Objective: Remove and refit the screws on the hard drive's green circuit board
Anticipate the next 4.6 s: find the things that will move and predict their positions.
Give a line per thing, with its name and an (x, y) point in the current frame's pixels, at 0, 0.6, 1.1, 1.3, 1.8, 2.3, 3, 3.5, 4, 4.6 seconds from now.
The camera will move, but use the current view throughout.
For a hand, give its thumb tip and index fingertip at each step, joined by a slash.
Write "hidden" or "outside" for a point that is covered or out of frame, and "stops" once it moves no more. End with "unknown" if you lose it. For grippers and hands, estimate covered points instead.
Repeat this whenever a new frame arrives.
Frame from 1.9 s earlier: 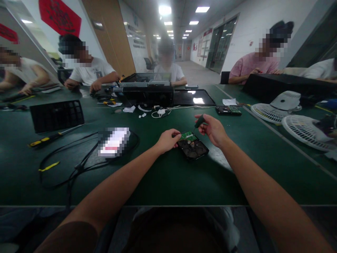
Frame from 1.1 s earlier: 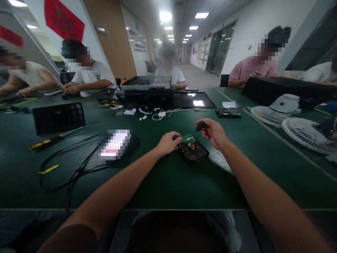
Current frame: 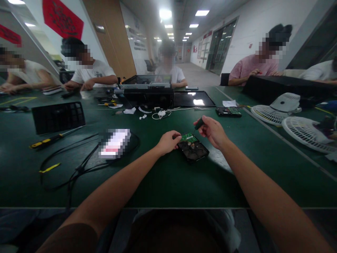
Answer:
right hand: (202, 116)/(199, 122) (204, 114)/(197, 120) (204, 115)/(200, 117) (201, 118)/(199, 117) (199, 122)/(206, 114) (200, 122)/(207, 114) (201, 123)/(204, 113) stops

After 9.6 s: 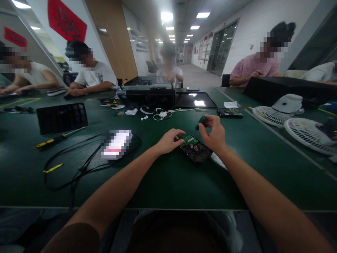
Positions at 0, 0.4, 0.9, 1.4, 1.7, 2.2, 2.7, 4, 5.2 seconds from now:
left hand: (184, 141)/(186, 134) (185, 149)/(188, 140) (187, 154)/(187, 141) stops

